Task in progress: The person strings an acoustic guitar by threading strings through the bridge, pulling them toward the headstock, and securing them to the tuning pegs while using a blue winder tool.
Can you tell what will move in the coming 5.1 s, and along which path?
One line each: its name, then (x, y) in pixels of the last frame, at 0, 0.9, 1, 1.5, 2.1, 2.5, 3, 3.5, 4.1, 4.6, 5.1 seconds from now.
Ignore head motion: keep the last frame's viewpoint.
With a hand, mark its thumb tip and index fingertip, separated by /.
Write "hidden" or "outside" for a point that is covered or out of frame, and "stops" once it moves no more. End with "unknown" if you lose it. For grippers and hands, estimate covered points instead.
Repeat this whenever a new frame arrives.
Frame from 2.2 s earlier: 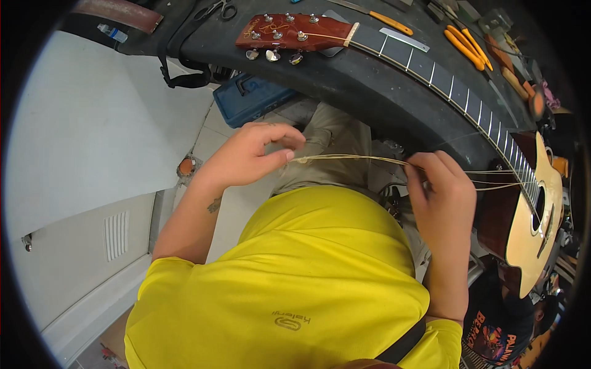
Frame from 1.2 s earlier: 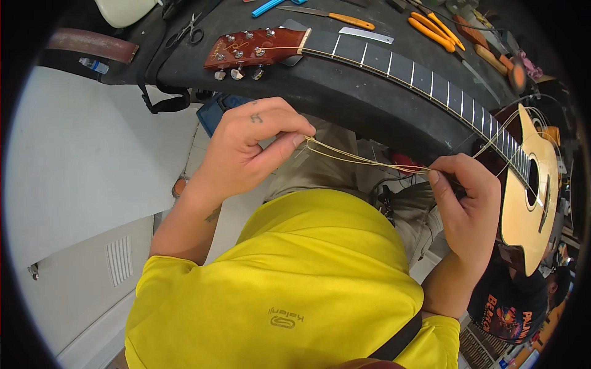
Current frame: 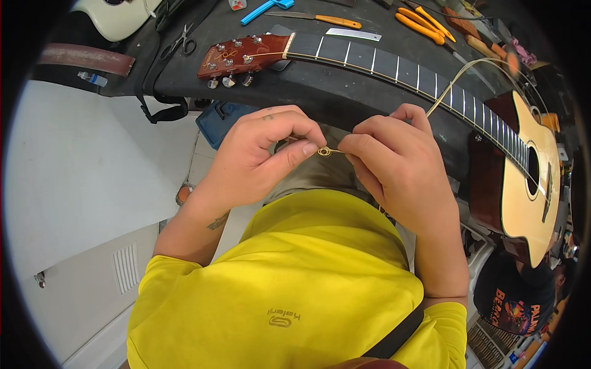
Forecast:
bronze guitar strings: (336, 151) (341, 153) (333, 143) (379, 66) (344, 121) (337, 134) (343, 133) (340, 134) (354, 132) (359, 130) (384, 106)
left hand: (312, 146)/(317, 141) (312, 143)/(311, 125) (311, 137)/(307, 121) (286, 131)/(282, 117) (277, 129)/(279, 119) (285, 132)/(291, 122) (282, 141)/(289, 123) (292, 111)/(290, 91) (289, 110)/(282, 94) (292, 114)/(291, 94) (239, 104)/(241, 89)
right hand: (359, 157)/(353, 148) (361, 166)/(352, 155) (368, 165)/(358, 151) (452, 110)/(450, 87) (388, 114)/(390, 103) (364, 141)/(363, 129) (380, 132)/(382, 121) (380, 154)/(382, 147) (380, 156)/(378, 133) (401, 134)/(401, 122) (428, 121)/(435, 93)

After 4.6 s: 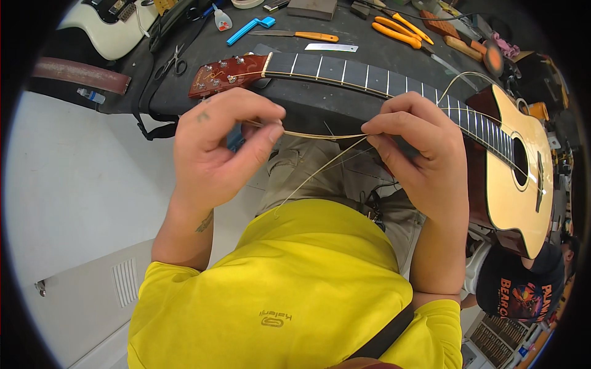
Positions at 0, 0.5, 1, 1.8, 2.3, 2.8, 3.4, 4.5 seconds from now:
bronze guitar strings: (332, 137) (355, 113) (434, 103) (400, 58) (335, 57) (315, 43) (303, 37) (319, 33)
left hand: (272, 127)/(269, 109) (225, 120)/(225, 107) (173, 115)/(171, 103) (243, 96)/(247, 85) (224, 92)/(221, 84) (200, 53)/(197, 42) (197, 32)/(194, 23) (220, 68)/(219, 51)
right hand: (375, 138)/(373, 126) (401, 123)/(404, 95) (542, 188)/(545, 183) (492, 123)/(493, 120) (432, 68)/(434, 65) (413, 62)/(416, 57) (406, 59)/(408, 41) (403, 62)/(398, 64)

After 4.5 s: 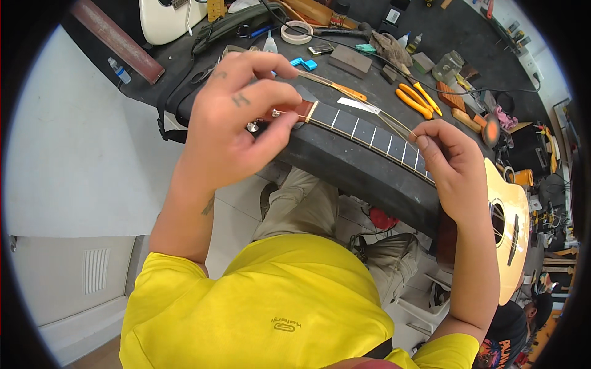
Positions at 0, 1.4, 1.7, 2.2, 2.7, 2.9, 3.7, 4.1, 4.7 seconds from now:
bronze guitar strings: (369, 104) (362, 171) (353, 153) (341, 149) (348, 141) (355, 145) (373, 154) (391, 128) (401, 140)
left hand: (281, 105)/(290, 94) (314, 145)/(340, 127) (305, 135)/(335, 112) (232, 173)/(236, 151) (274, 128)/(286, 123) (288, 135)/(300, 129) (313, 144)/(325, 127) (329, 130)/(333, 115) (360, 166)/(385, 172)
right hand: (421, 140)/(416, 140) (400, 173)/(401, 168) (396, 179)/(399, 177) (404, 173)/(405, 178) (409, 167)/(410, 174) (408, 166)/(408, 173) (409, 182)/(414, 165) (424, 175)/(444, 148) (446, 142)/(457, 121)

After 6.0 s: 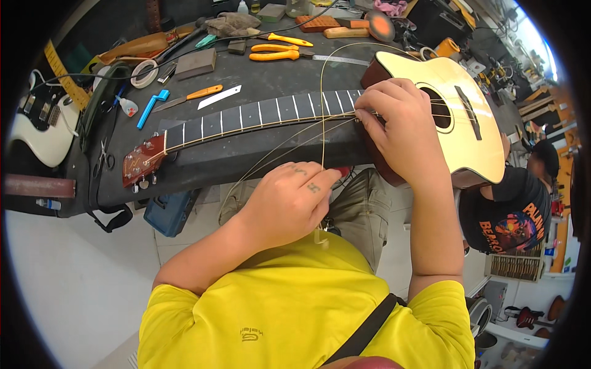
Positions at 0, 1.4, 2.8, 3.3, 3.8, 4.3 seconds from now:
bronze guitar strings: (323, 115) (293, 131) (358, 42) (294, 70) (353, 27) (386, 40)
loose guitar string: (286, 146) (334, 135) stops
left hand: (317, 191)/(336, 176) (308, 178)/(300, 155) (302, 202)/(302, 154) (256, 86)/(272, 72) (278, 65)/(308, 49) (163, 59)/(215, 5)
right hand: (364, 114)/(364, 101) (310, 119)/(292, 108) (376, 47)/(381, 43) (208, 178)/(211, 158) (455, 111)/(459, 99) (463, 104)/(466, 105)

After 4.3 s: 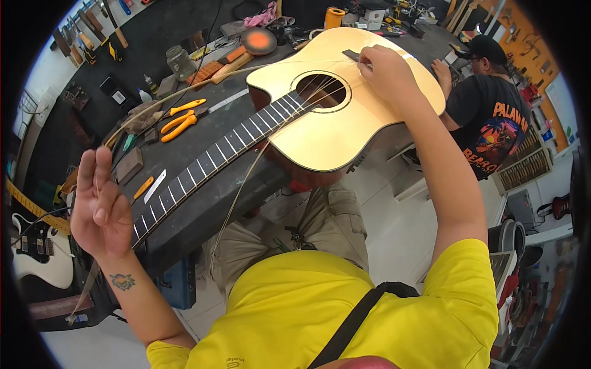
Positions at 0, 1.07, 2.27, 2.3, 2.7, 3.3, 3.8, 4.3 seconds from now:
bronze guitar strings: (222, 76) (314, 76) (408, 122) (414, 123) (470, 112) (440, 166) (426, 164) (395, 176)
loose guitar string: (254, 166) (254, 166) (254, 166) (254, 166) (254, 166) (255, 175) (266, 170) (191, 119)
left hand: (89, 202)/(94, 151) (150, 143)/(154, 134) (256, 134)/(294, 99) (255, 134)/(290, 104) (245, 135)/(241, 113) (223, 235)/(220, 228) (240, 219)/(234, 206) (105, 125)/(108, 107)
right hand: (360, 63)/(365, 62) (331, 68)/(329, 67) (430, 119)/(436, 115) (438, 115)/(444, 116) (532, 152)/(522, 146) (554, 145)/(546, 155) (553, 157)/(544, 164) (506, 98)/(480, 76)

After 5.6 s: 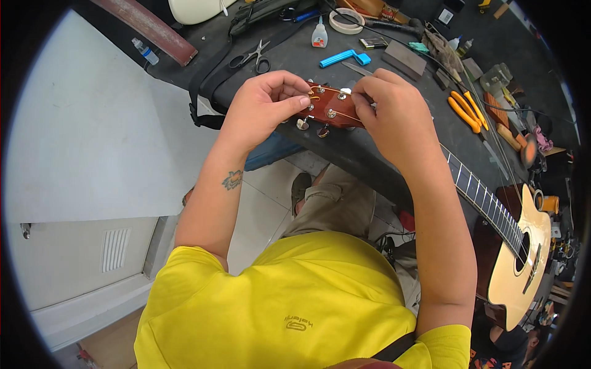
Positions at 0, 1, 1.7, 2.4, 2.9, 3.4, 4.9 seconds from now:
bronze guitar strings: (340, 90) (338, 94) (309, 100) (307, 98) (316, 97) (311, 101) (315, 96)
left hand: (308, 97)/(312, 92) (300, 100)/(309, 88) (303, 99)/(306, 68) (302, 99)/(308, 74) (306, 99)/(310, 80) (304, 102)/(311, 87) (301, 91)/(300, 86)
right hand: (361, 97)/(363, 97) (363, 99)/(362, 95) (318, 88)/(320, 91) (314, 97)/(318, 92) (322, 95)/(325, 98) (322, 98)/(326, 101) (323, 90)/(324, 88)

